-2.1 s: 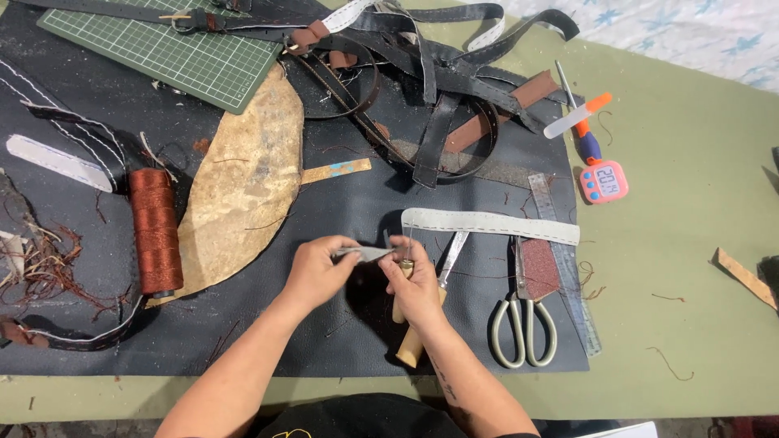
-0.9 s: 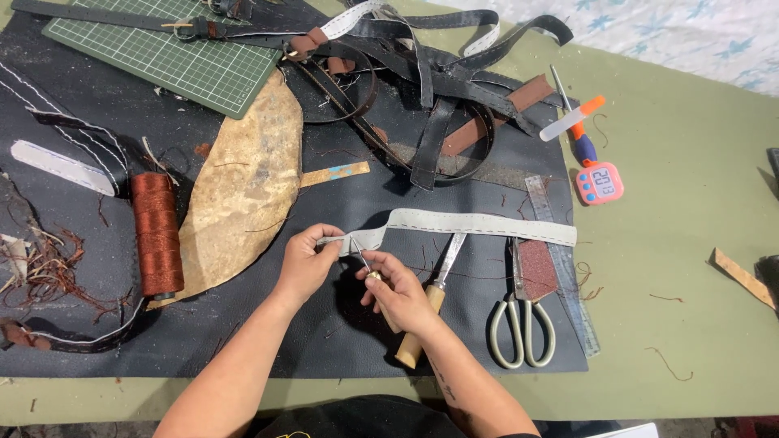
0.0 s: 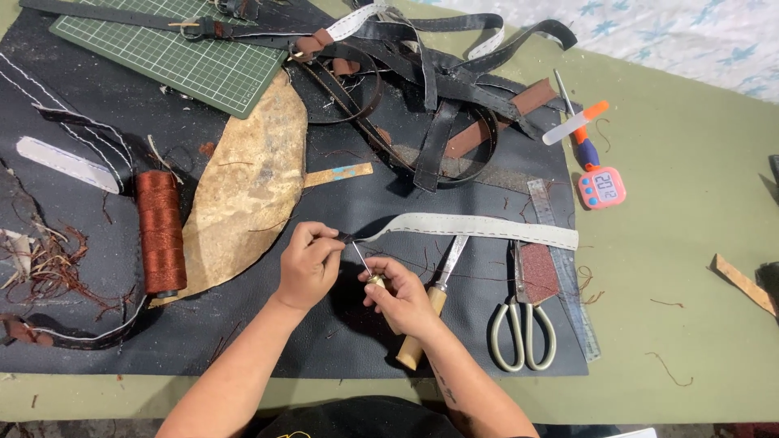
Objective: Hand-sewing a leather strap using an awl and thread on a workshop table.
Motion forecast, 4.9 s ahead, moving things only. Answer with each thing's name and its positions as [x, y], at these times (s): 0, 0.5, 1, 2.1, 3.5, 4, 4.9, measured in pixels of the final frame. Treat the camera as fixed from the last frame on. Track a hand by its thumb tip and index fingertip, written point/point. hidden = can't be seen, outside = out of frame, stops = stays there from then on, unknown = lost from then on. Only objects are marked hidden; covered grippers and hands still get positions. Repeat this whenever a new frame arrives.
left hand: [334, 238]/[338, 249] [345, 243]/[348, 238] [342, 244]/[345, 237] [343, 243]/[345, 239] [356, 253]/[363, 255] [350, 241]/[359, 247] [359, 273]/[365, 258]
right hand: [368, 287]/[364, 264] [372, 282]/[362, 260] [374, 280]/[361, 257] [373, 280]/[360, 258] [378, 278]/[366, 257] [378, 275]/[370, 261] [371, 283]/[362, 266]

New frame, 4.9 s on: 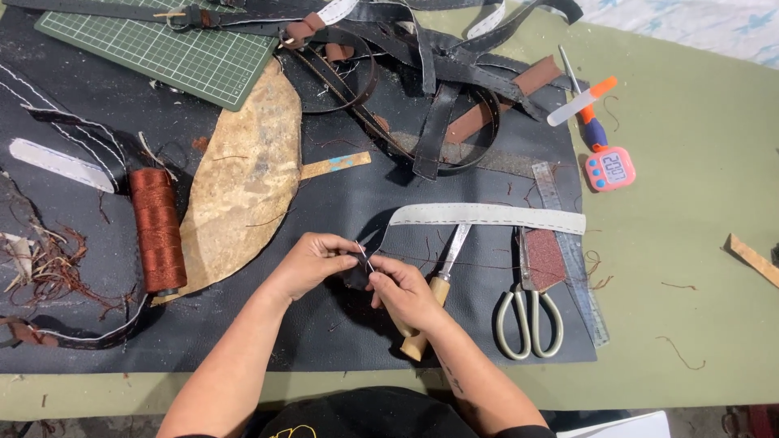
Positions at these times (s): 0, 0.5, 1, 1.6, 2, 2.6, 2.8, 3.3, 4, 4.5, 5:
wooden-handled sewing awl: [379, 283] [382, 289] [381, 291] [378, 299] [378, 297] [384, 282] stops
left hand: [360, 264]/[365, 249] [354, 251]/[355, 249] [351, 246]/[352, 248] [350, 251]/[349, 254] [356, 254]/[357, 257] [381, 265]/[367, 247] [364, 251]/[365, 244] [365, 251]/[365, 248] [359, 246]/[362, 250] [354, 241]/[354, 242] [355, 239]/[354, 240]
right hand: [372, 274]/[363, 257] [373, 282]/[359, 260] [371, 285]/[352, 262] [368, 292]/[348, 280] [368, 290]/[350, 282] [381, 269]/[365, 258] [374, 271]/[361, 260] [372, 272]/[360, 262] stops

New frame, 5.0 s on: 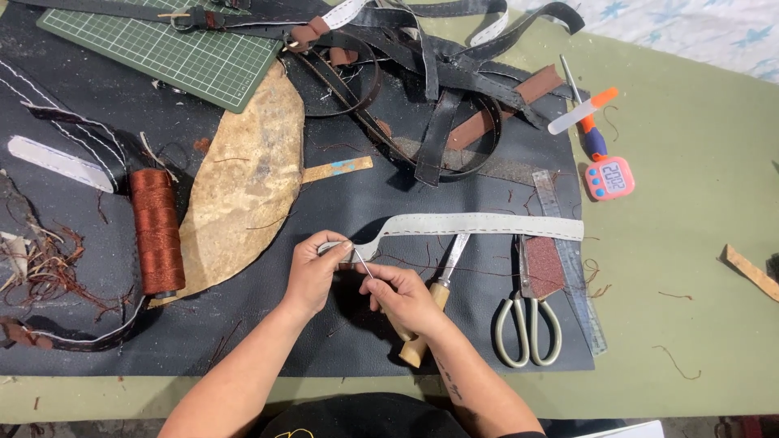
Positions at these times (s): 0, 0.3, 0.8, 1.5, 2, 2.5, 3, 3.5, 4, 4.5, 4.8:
wooden-handled sewing awl: [379, 290] [377, 297] [382, 290] [376, 295] [422, 282] [510, 326] [385, 297] [372, 293] [392, 279] [548, 329] [713, 395]
length of brown sewing thread: [475, 271] [469, 270] [424, 254] [416, 257] [394, 256] [401, 276] [363, 262] [353, 255] [365, 242] [464, 267] [526, 295]
left hand: [355, 244]/[354, 244] [336, 235]/[338, 234] [331, 230]/[331, 228] [335, 231]/[335, 232] [337, 237]/[337, 235] [334, 234]/[333, 231] [330, 230]/[330, 231] [331, 231]/[330, 234] [338, 237]/[337, 238] [336, 237]/[337, 242] [330, 231]/[330, 236]
right hand: [370, 282]/[358, 265] [368, 291]/[354, 276] [374, 282]/[363, 258] [366, 287]/[362, 243] [416, 258]/[427, 221] [504, 295]/[513, 259] [375, 290]/[375, 240] [363, 288]/[358, 240] [382, 270]/[381, 228] [569, 301]/[606, 263] [747, 371]/[776, 356]

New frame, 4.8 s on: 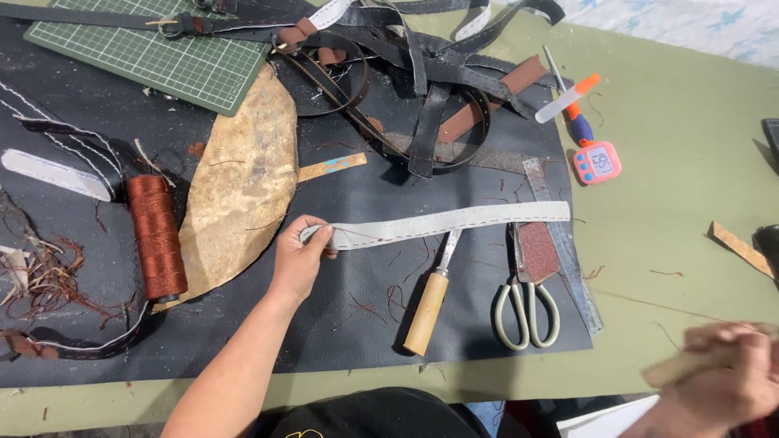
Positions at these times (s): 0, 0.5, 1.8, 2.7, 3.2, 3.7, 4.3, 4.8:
black and grey stitched leather strap: [435, 223] [436, 224] [341, 268] [354, 279] [342, 280] [336, 269] [302, 201] [296, 203]
wooden-handled sewing awl: [706, 358] [673, 376] [464, 272] [434, 226] [435, 229] [439, 228] [433, 229] [439, 227]
length of brown sewing thread: [523, 277] [509, 294] hidden hidden hidden hidden [394, 295] [394, 295]
left hand: [329, 227]/[329, 232] [332, 230]/[331, 226] [404, 217]/[417, 198] unknown
right hand: [736, 333]/[762, 316] [645, 343]/[668, 297] [439, 268]/[440, 235] [414, 232]/[415, 214] [416, 227]/[417, 216] [420, 228]/[422, 214] [415, 235]/[415, 215] [421, 231]/[424, 208]

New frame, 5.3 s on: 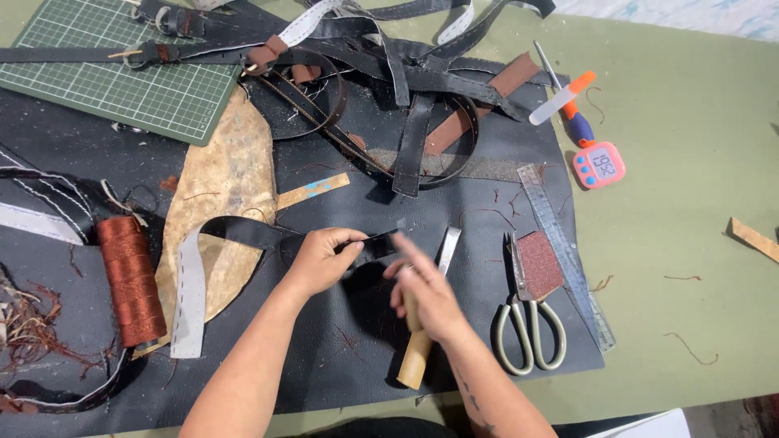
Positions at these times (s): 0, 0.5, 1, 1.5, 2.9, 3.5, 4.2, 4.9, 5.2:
black and grey stitched leather strap: [265, 235] [264, 238] [264, 237] [265, 237] [265, 244] [273, 285] [207, 288] [255, 277] [261, 278]
wooden-handled sewing awl: [408, 290] [383, 286] [383, 286] [383, 285] [382, 286] [391, 278] [399, 277] [393, 289] [394, 287]
left hand: [359, 246]/[367, 240] [355, 241]/[364, 232] [355, 240]/[364, 232] [356, 241]/[364, 234] [369, 254]/[374, 255] [252, 287]/[263, 286] [33, 335]/[19, 314] [371, 261]/[390, 254] [368, 260]/[378, 268]
right hand: [407, 269]/[401, 235] [380, 289]/[370, 258] [379, 289]/[369, 259] [379, 288]/[370, 258] [376, 289]/[406, 237] [384, 280]/[419, 232] [393, 284]/[400, 264] [388, 291]/[380, 277] [388, 290]/[379, 277]

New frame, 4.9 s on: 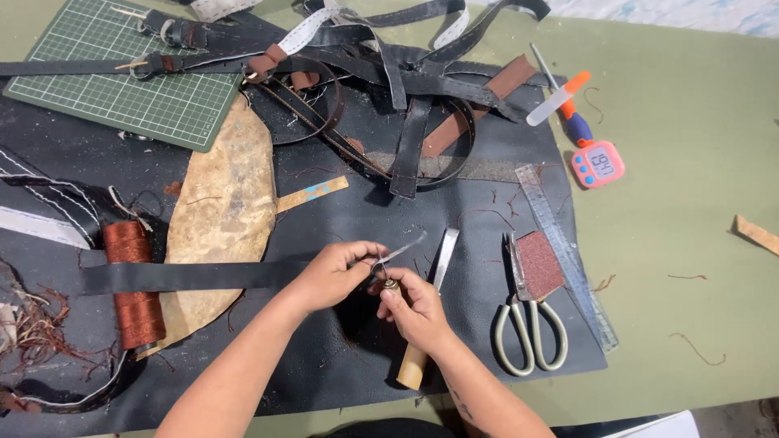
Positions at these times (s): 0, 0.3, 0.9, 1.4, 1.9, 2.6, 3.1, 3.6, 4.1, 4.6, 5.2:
black and grey stitched leather strap: [253, 275] [259, 276] [258, 279] [260, 279] [268, 272] [265, 281] [262, 281] [261, 278] [264, 280] [264, 279] [261, 290]
left hand: [368, 259]/[388, 253] [365, 259]/[376, 266] [378, 265]/[383, 259] [372, 270]/[372, 268] [301, 297]/[314, 286] [119, 302]/[106, 255] [376, 261]/[395, 259] [375, 253]/[384, 258] [355, 241]/[358, 242] [385, 256]/[386, 240] [371, 255]/[372, 257]
right hand: [385, 289]/[377, 276] [385, 288]/[377, 275] [388, 287]/[379, 274] [385, 289]/[376, 276] [393, 283]/[385, 269] [391, 289]/[382, 273] [392, 295]/[380, 278] [393, 294]/[378, 280] [394, 286]/[381, 266] [398, 279]/[390, 260] [383, 286]/[383, 265]

